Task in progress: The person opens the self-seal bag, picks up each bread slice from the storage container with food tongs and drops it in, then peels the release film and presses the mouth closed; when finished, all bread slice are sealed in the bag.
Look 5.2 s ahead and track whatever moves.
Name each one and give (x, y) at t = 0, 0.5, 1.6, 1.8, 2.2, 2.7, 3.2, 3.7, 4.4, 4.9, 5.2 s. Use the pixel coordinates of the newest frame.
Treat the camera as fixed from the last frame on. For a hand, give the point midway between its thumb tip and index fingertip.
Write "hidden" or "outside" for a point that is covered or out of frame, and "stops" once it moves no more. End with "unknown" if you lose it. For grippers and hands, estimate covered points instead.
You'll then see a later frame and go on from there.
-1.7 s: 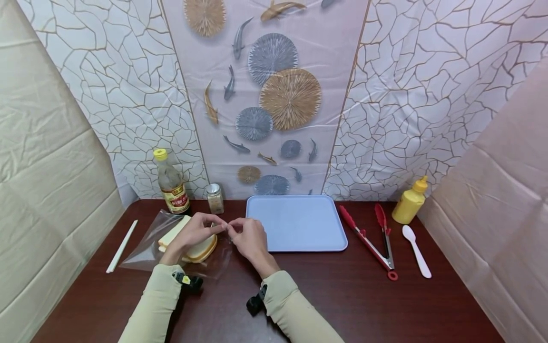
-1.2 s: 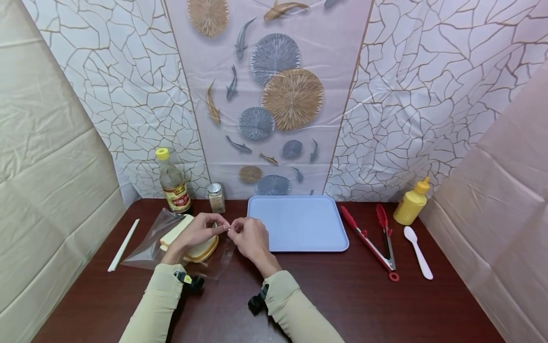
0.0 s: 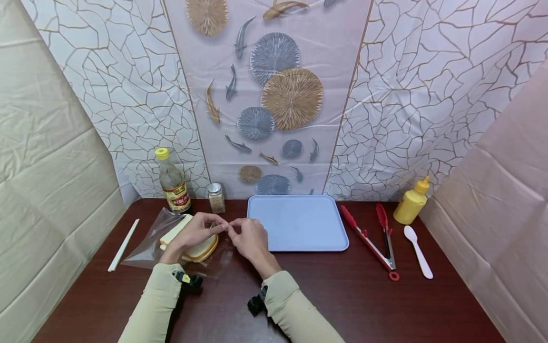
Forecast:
clear self-seal bag with bread slices: (184, 244) (185, 244) (185, 244) (185, 244) (185, 245) (185, 245) (184, 245) (184, 243) (186, 245) (192, 237) (194, 235)
thin clear release film strip: hidden hidden hidden hidden hidden (229, 241) (234, 243) (266, 248) (293, 261) (289, 263) (289, 263)
left hand: (233, 226) (235, 225) (233, 222) (234, 223) (235, 225) (229, 218) (229, 218) (229, 219) (229, 212) (215, 191) (212, 188)
right hand: (235, 225) (238, 228) (235, 223) (236, 224) (237, 228) (246, 226) (266, 234) (306, 242) (333, 251) (273, 254) (227, 252)

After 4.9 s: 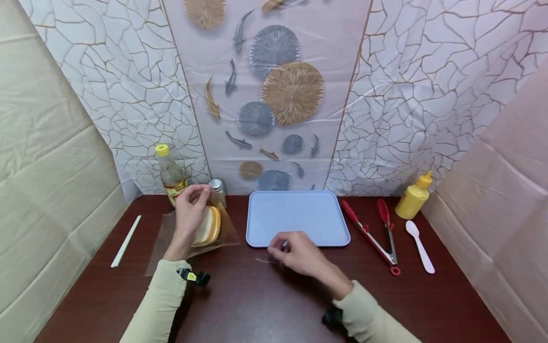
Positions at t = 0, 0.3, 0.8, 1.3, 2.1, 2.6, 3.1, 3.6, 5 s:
clear self-seal bag with bread slices: (193, 233) (195, 232) (207, 225) (263, 221) (287, 223) (289, 218) (284, 228) (283, 226) (290, 228)
left hand: (216, 188) (213, 185) (201, 176) (227, 180) (254, 189) (255, 192) (252, 190) (247, 193) (254, 200)
right hand: (274, 250) (228, 249) (241, 220) (297, 184) (327, 193) (338, 188) (336, 191) (340, 192) (343, 194)

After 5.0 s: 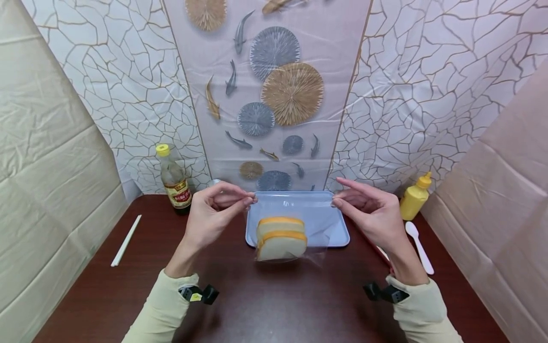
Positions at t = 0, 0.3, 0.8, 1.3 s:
clear self-seal bag with bread slices: (289, 228) (287, 226) (255, 221) (202, 238)
left hand: (253, 200) (249, 193) (217, 187) (164, 200)
right hand: (342, 194) (337, 194) (302, 191) (253, 196)

